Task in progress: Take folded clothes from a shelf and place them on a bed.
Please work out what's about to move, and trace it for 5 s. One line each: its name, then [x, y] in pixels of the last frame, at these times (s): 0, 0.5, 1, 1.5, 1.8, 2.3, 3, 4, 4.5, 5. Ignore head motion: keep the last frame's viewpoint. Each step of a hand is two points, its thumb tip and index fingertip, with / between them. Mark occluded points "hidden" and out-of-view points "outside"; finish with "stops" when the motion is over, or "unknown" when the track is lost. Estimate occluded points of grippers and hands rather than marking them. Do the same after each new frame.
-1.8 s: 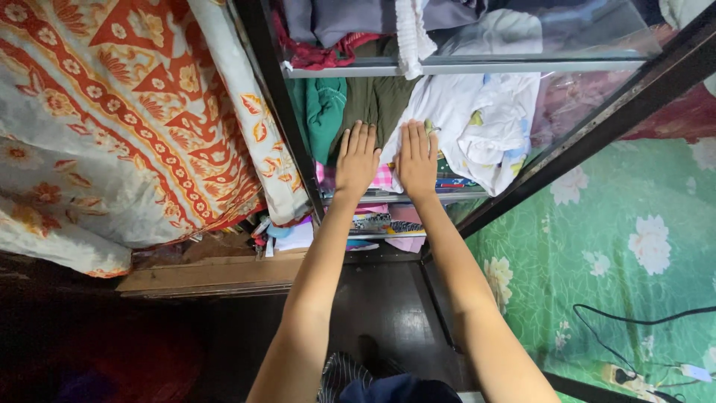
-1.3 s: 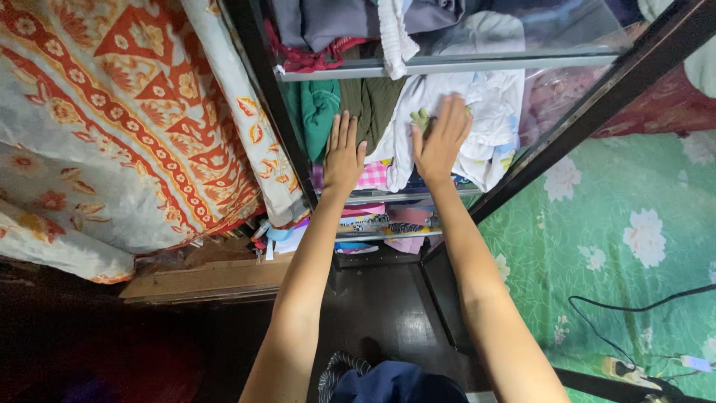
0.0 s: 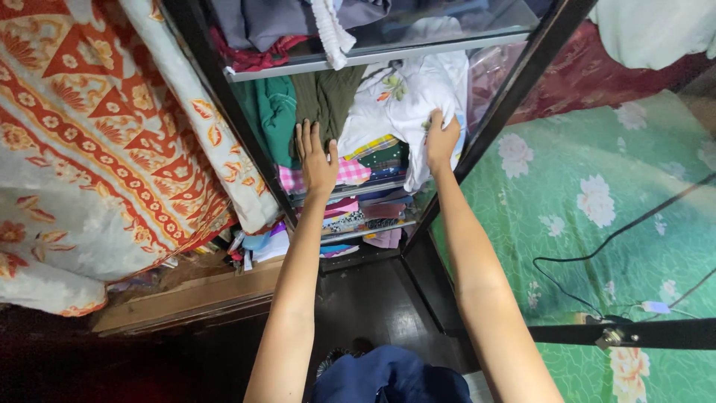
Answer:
white floral-print garment: [412, 103] [433, 118] [440, 112] [424, 119] [414, 134] [403, 182] [424, 262] outside outside outside
left hand: [333, 140]/[318, 123] [383, 142]/[375, 111] [403, 135]/[395, 119] [397, 130]/[394, 124] [391, 132]/[387, 135] [373, 143]/[365, 140] [417, 201]/[409, 200] [512, 369]/[480, 328] [599, 393]/[568, 370] [596, 398]/[586, 383]
right hand: [436, 110]/[435, 114] [467, 124]/[456, 147] [447, 122]/[461, 130] [439, 136]/[439, 147] [435, 147]/[432, 157] [430, 183]/[428, 191] [454, 243]/[452, 247] outside outside outside

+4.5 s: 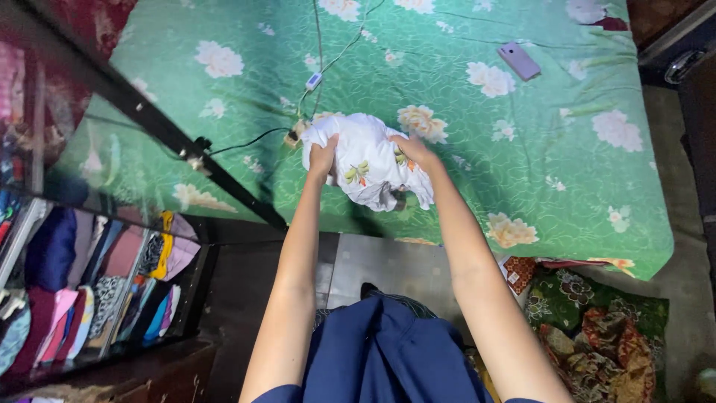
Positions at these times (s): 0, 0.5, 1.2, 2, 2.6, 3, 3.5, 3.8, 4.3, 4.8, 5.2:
white floral-print garment: [367, 160] [388, 155] [398, 97] stops
plain white folded garment: outside outside outside outside outside outside outside outside outside outside [2, 190]
left hand: [336, 136]/[324, 145] [359, 136]/[353, 135] [353, 160]/[351, 163] [222, 201]/[225, 203] [44, 244]/[19, 241] outside outside outside outside outside outside
right hand: [388, 138]/[404, 142] [428, 122]/[432, 122] [391, 135]/[392, 139] [251, 179]/[255, 182] [98, 181]/[102, 184] outside outside outside outside outside outside/[8, 170]

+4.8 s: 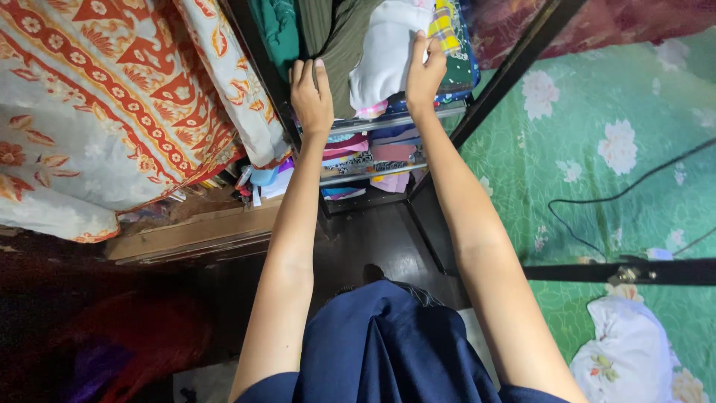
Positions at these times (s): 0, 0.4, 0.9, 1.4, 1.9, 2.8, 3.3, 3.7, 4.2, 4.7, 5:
olive green garment: [339, 54] [346, 82] [378, 154] [420, 278] [516, 352] outside outside outside [623, 367] [646, 390] [646, 390]
plain white folded garment: [388, 54] [395, 95] [409, 179] [443, 284] [520, 357] outside outside outside stops
left hand: [321, 65]/[321, 68] [331, 99]/[332, 105] [375, 156]/[373, 164] [445, 229]/[431, 240] [548, 305]/[531, 309] [637, 332]/[623, 333] [641, 325]/[624, 324] [669, 333]/[658, 326] [538, 348]/[545, 323] [517, 332]/[509, 324] [492, 315]/[485, 306]
right hand: [422, 35]/[415, 55] [433, 71]/[425, 101] [450, 141]/[442, 162] [472, 223]/[461, 230] [551, 301]/[539, 301] [652, 398]/[647, 400] [605, 377]/[600, 372] [606, 384]/[603, 382] [593, 388]/[586, 386] [570, 357]/[562, 360] [536, 323]/[530, 327]

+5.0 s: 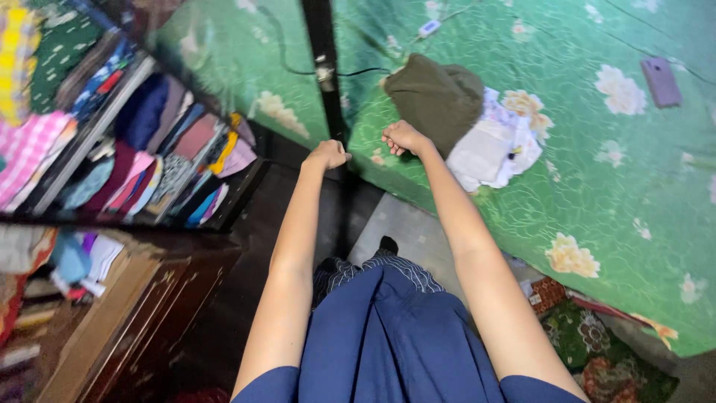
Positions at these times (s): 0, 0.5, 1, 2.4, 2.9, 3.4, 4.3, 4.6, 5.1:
yellow plaid garment: [16, 65] [16, 65] hidden [44, 30] [35, 54] [67, 114] [204, 196] [258, 208] [364, 240]
left hand: [348, 159]/[343, 158] [277, 163]/[274, 166] [189, 177]/[186, 176] [56, 79]/[84, 90] [23, 97]/[57, 89] [76, 146]/[76, 145] [167, 173]/[178, 173] [235, 169]/[226, 169] [325, 167]/[327, 173]
right hand: [383, 133]/[384, 140] [322, 133]/[324, 140] [253, 132]/[255, 140] outside outside/[117, 22] [134, 61]/[150, 52] [260, 133]/[256, 141] [308, 147]/[312, 146] [433, 169]/[420, 177]

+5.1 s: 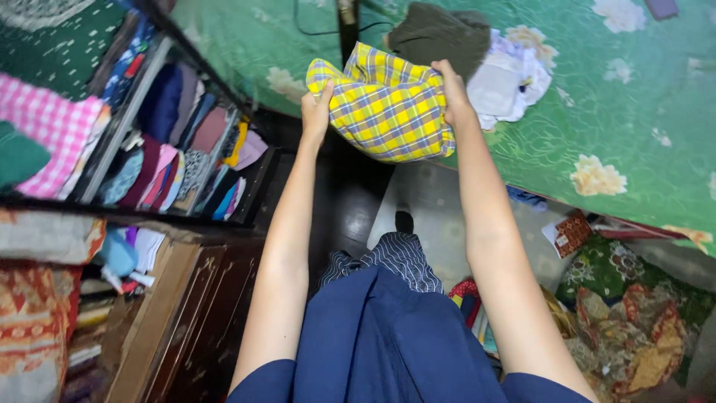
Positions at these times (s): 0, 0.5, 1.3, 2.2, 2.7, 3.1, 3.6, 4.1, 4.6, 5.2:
yellow plaid garment: [386, 110] [490, 30] [497, 16] [486, 5] stops
dark green dotted garment: [56, 50] [56, 50] [56, 50] [56, 50] [56, 50] [56, 50] [56, 50] [56, 50] [56, 50] [123, 5]
left hand: [330, 85]/[333, 96] [431, 5]/[423, 9] [468, 65]/[459, 22] [428, 88]/[414, 88] [382, 106]/[369, 110] [335, 116]/[327, 117] [279, 138]/[272, 142] [203, 137]/[194, 133] [137, 81]/[122, 73] [118, 36]/[122, 48]
right hand: [438, 62]/[427, 78] [552, 14]/[537, 24] [514, 19]/[514, 16] [502, 29]/[519, 9] [421, 67]/[431, 64] [383, 86]/[393, 81] [320, 97]/[331, 90] [243, 81]/[230, 64] [139, 13]/outside outside

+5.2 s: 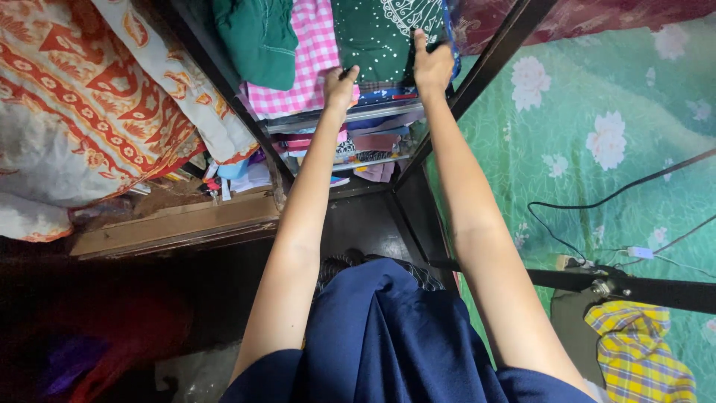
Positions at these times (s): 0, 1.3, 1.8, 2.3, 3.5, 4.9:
dark green dotted garment: [386, 39] [344, 144] [369, 219] [425, 320] [605, 363] [690, 386]
left hand: [355, 68]/[347, 71] [332, 140]/[328, 138] [362, 185]/[349, 168] [433, 263]/[425, 241] [567, 318]/[553, 289] [466, 264]/[455, 260]
right hand: [418, 30]/[434, 47] [393, 145]/[394, 140] [422, 191]/[420, 191] [479, 289]/[472, 293] [620, 367]/[654, 377] [498, 280]/[500, 285]

